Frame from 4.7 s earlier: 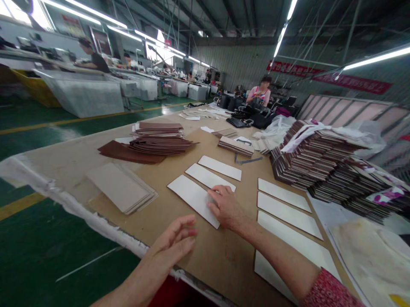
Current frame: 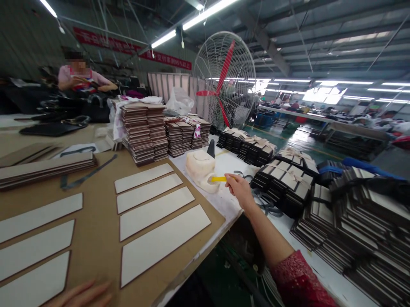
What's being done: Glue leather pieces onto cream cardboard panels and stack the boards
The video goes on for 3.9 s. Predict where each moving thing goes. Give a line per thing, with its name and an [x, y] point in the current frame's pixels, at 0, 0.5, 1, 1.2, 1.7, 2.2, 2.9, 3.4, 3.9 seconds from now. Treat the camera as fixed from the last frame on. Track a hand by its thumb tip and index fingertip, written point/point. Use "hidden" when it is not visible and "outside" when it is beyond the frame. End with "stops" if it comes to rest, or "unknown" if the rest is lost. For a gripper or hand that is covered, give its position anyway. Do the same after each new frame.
yellow-handled glue brush: [219, 179] [240, 178] [244, 185] [247, 186] [248, 188] [251, 186] [248, 186] stops
white plastic glue pot: [201, 169] [201, 169] [201, 169] [201, 169] [204, 173] [206, 164] [196, 157] [177, 159] hidden
right hand: [227, 175]/[224, 177] [256, 177]/[250, 178] [256, 193]/[254, 191] [258, 194]/[256, 192] [261, 195]/[258, 194] [263, 195]/[261, 193] [259, 195]/[258, 193] stops

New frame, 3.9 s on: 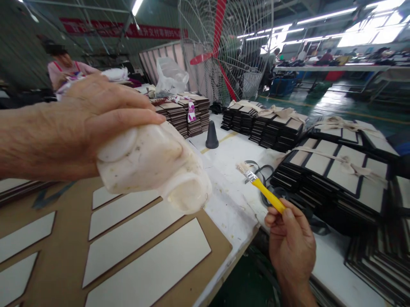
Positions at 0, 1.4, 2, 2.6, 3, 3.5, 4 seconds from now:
yellow-handled glue brush: [264, 190] [234, 202] [236, 207] [227, 190] [228, 206] [226, 193] [230, 189]
white plastic glue pot: hidden [207, 173] [208, 180] [209, 182] [209, 182] [209, 182] [212, 182]
right hand: [285, 208]/[282, 201] [231, 205]/[226, 195] [237, 204]/[229, 205] [218, 177]/[228, 195] [230, 202]/[226, 205] [225, 188]/[224, 195] [225, 179]/[230, 191]

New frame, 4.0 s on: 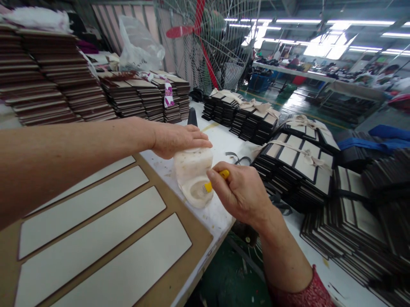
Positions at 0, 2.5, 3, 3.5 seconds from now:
yellow-handled glue brush: [213, 182] [223, 183] [222, 184] [221, 188]
right hand: [209, 172]/[213, 184] [212, 177]/[215, 187] [214, 179]/[214, 187] [213, 183]/[212, 190]

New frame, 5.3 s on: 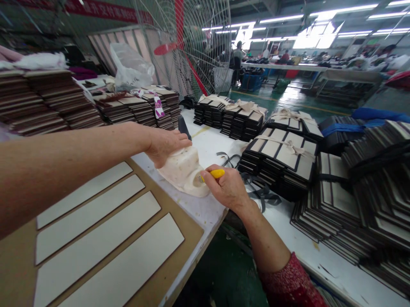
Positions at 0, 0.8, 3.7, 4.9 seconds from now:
yellow-handled glue brush: [211, 175] [212, 175] [217, 172] [64, 179]
white plastic glue pot: [184, 171] [184, 169] [176, 163] [176, 163]
left hand: [162, 161]/[189, 148] [151, 169]/[185, 142] [15, 278]/[43, 253] [37, 231]/[48, 220]
right hand: [203, 172]/[204, 179] [204, 169]/[207, 178] [205, 167]/[212, 173] [63, 163]/[63, 174]

